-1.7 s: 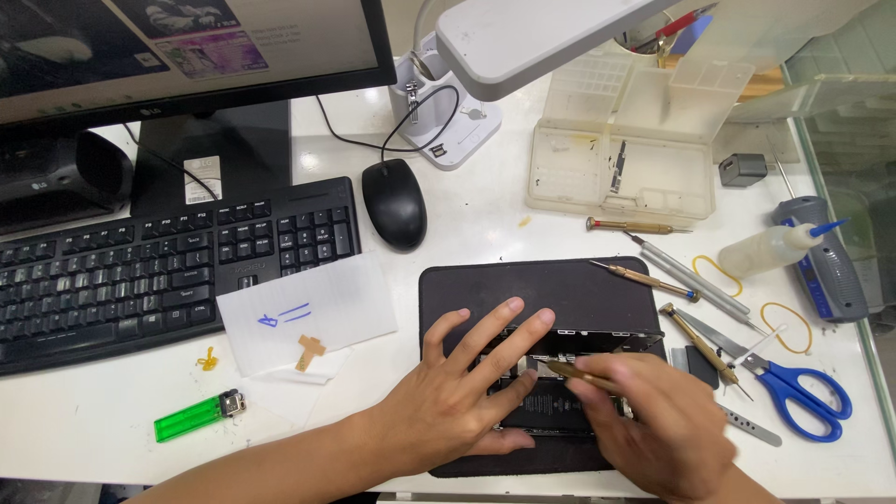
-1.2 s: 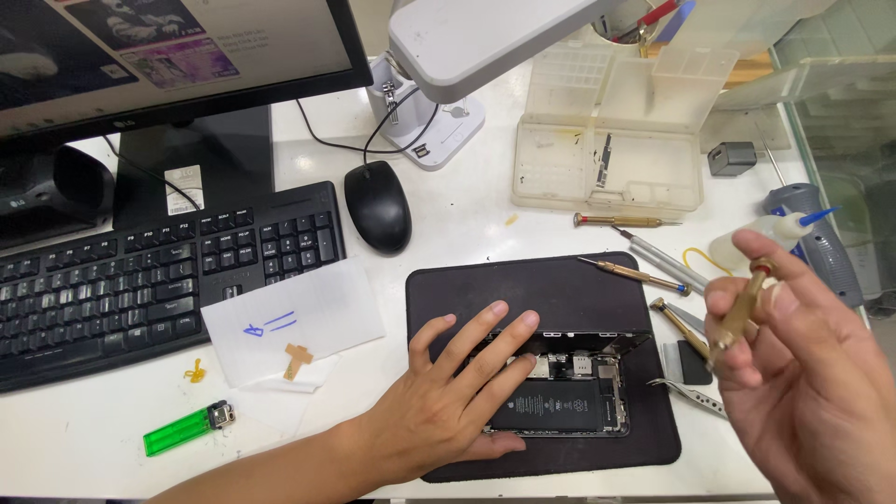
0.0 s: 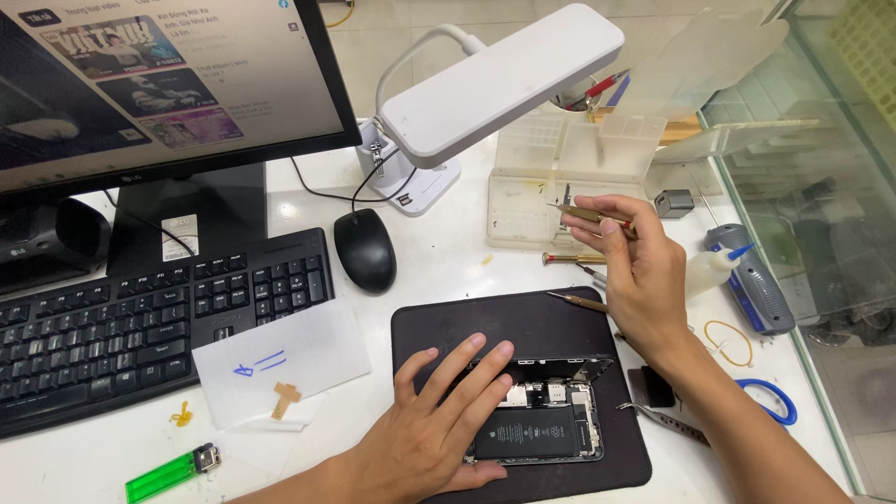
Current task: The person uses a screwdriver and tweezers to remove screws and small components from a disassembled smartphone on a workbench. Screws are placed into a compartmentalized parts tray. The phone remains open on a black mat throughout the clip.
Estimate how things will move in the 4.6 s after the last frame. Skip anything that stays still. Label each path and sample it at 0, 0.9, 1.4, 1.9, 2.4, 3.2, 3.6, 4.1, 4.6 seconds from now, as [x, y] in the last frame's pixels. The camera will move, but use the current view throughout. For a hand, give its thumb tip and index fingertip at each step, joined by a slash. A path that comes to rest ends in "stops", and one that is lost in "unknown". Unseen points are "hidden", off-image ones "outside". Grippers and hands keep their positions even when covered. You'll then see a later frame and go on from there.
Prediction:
gold precision screwdriver with red band: [594, 217] [601, 217] [724, 432] [689, 454] [683, 455] [682, 446] [682, 447] [674, 444] [522, 385]
right hand: [607, 219]/[592, 202] [618, 218]/[604, 198] [724, 425]/[780, 386] [687, 447]/[740, 412] [679, 449]/[731, 413] [680, 435]/[730, 401] [680, 436]/[730, 402] [658, 434]/[726, 404] [511, 395]/[533, 350]

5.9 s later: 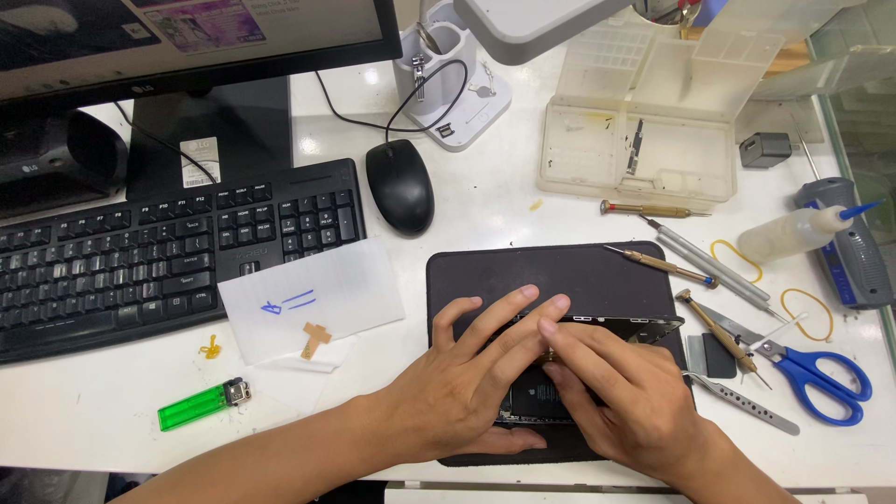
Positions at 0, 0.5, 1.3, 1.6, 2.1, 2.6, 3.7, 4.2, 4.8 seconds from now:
gold precision screwdriver with red band: [552, 350] [545, 356] [612, 381] [761, 157] [658, 135] [755, 180] [629, 387] stops
left hand: [546, 452]/[544, 333] [545, 449]/[545, 338] [541, 449]/[544, 332] [541, 459]/[550, 336] [546, 462]/[552, 339] [546, 441]/[550, 346] [544, 401]/[527, 384] stops
right hand: [553, 365]/[552, 320] [552, 370]/[546, 332] [587, 382]/[596, 353] [743, 155]/[811, 110] [654, 143]/[669, 97] [753, 182]/[818, 126] [643, 386]/[681, 337] [641, 387]/[678, 338] [637, 384]/[673, 338]

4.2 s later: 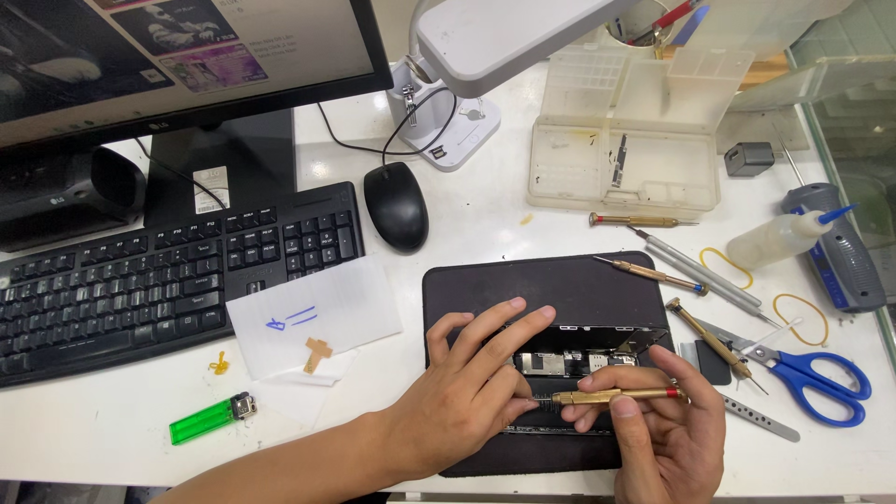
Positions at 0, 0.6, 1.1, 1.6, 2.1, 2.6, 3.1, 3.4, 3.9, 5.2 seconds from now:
gold precision screwdriver with red band: [613, 395] [611, 395] [608, 396] [609, 397] [606, 397] [606, 397] [642, 394] [593, 370] [587, 367] [558, 369]
left hand: [530, 408]/[510, 397] [532, 410]/[509, 398] [532, 413]/[509, 398] [532, 412]/[506, 398] [532, 415]/[504, 400] [533, 415]/[505, 400] [543, 446]/[537, 367] [544, 453]/[541, 357] [543, 450]/[541, 353] [540, 448]/[540, 348]
right hand: [627, 394]/[660, 345] [623, 391]/[656, 345] [622, 392]/[653, 346] [621, 393]/[653, 347] [619, 394]/[650, 348] [616, 394]/[647, 348] [639, 391]/[693, 351] [587, 380]/[612, 336] [582, 376]/[602, 331] [555, 383]/[547, 349]

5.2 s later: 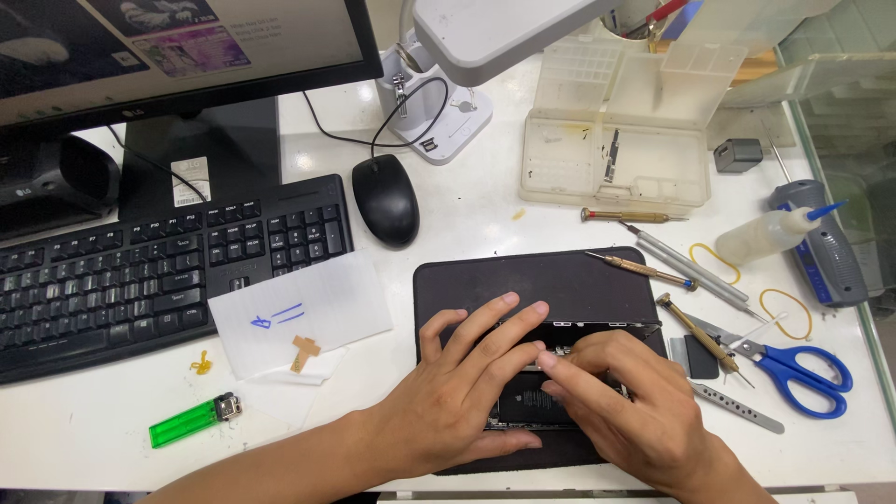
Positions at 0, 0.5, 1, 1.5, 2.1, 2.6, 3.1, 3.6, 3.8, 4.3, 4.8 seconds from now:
gold precision screwdriver with red band: [556, 367] [559, 367] [550, 360] [756, 219] [648, 134] [610, 147] [600, 155] [603, 163] [603, 164] [600, 162] [637, 123]
right hand: [552, 380]/[546, 346] [554, 383]/[551, 350] [552, 380]/[543, 340] [710, 228]/[817, 183] [645, 140]/[661, 91] [607, 152]/[597, 138] [595, 164]/[584, 144] [602, 170]/[587, 149] [601, 171]/[587, 150] [599, 171]/[586, 153] [623, 122]/[604, 134]

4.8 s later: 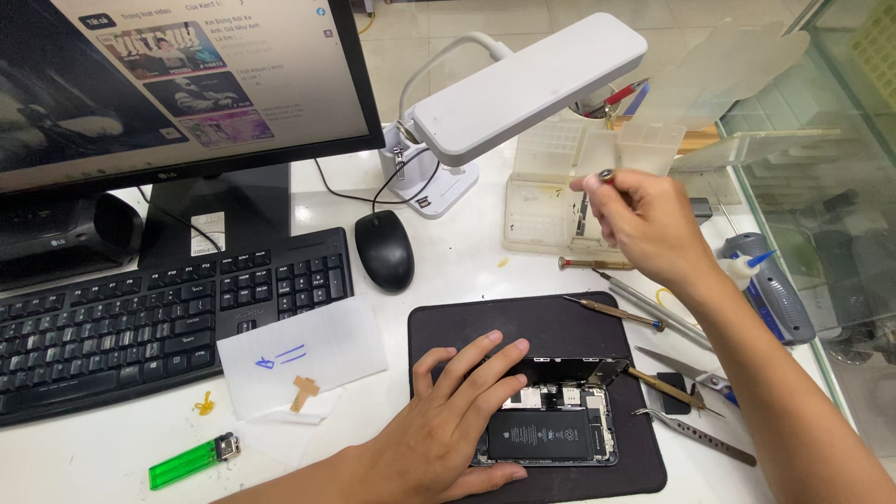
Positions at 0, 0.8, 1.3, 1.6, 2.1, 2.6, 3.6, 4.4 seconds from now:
gold precision screwdriver with red band: [602, 182] [605, 185] [598, 189] [613, 188] [741, 425] [701, 442] [661, 434] [583, 418]
left hand: [524, 479]/[517, 382] [523, 480]/[519, 383] [522, 480]/[518, 381] [524, 482]/[521, 384] [522, 471]/[517, 379] [527, 465]/[521, 371] [527, 456]/[521, 408] [513, 435]/[494, 427]
right hand: [590, 181]/[575, 190] [586, 196]/[614, 149] [583, 200]/[604, 161] [596, 194]/[625, 152] [720, 419]/[791, 372] [687, 447]/[746, 395] [643, 437]/[704, 384] [566, 421]/[618, 368]

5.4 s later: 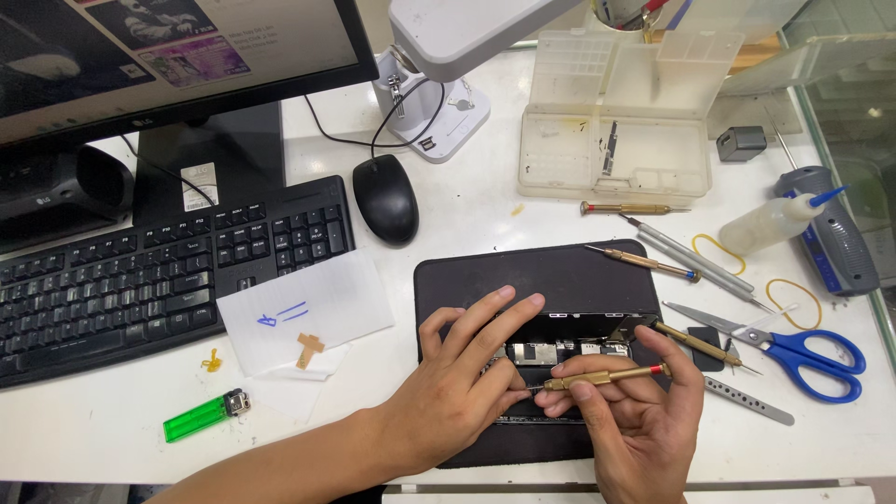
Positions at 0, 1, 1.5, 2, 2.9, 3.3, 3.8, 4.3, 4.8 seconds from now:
gold precision screwdriver with red band: [602, 378] [599, 379] [603, 361] [591, 357] [550, 346] [553, 355] [540, 352] [647, 111] [632, 112]
left hand: [525, 397]/[499, 391] [529, 405]/[520, 375] [537, 440]/[533, 345] [535, 444]/[530, 338] [533, 437]/[532, 333] stops
right hand: [584, 382]/[643, 324] [582, 384]/[638, 326] [587, 367]/[632, 317] [573, 367]/[610, 315] [567, 372]/[550, 326] [555, 376]/[542, 334] [547, 388]/[536, 334] [629, 113]/[665, 65] [618, 114]/[645, 81]

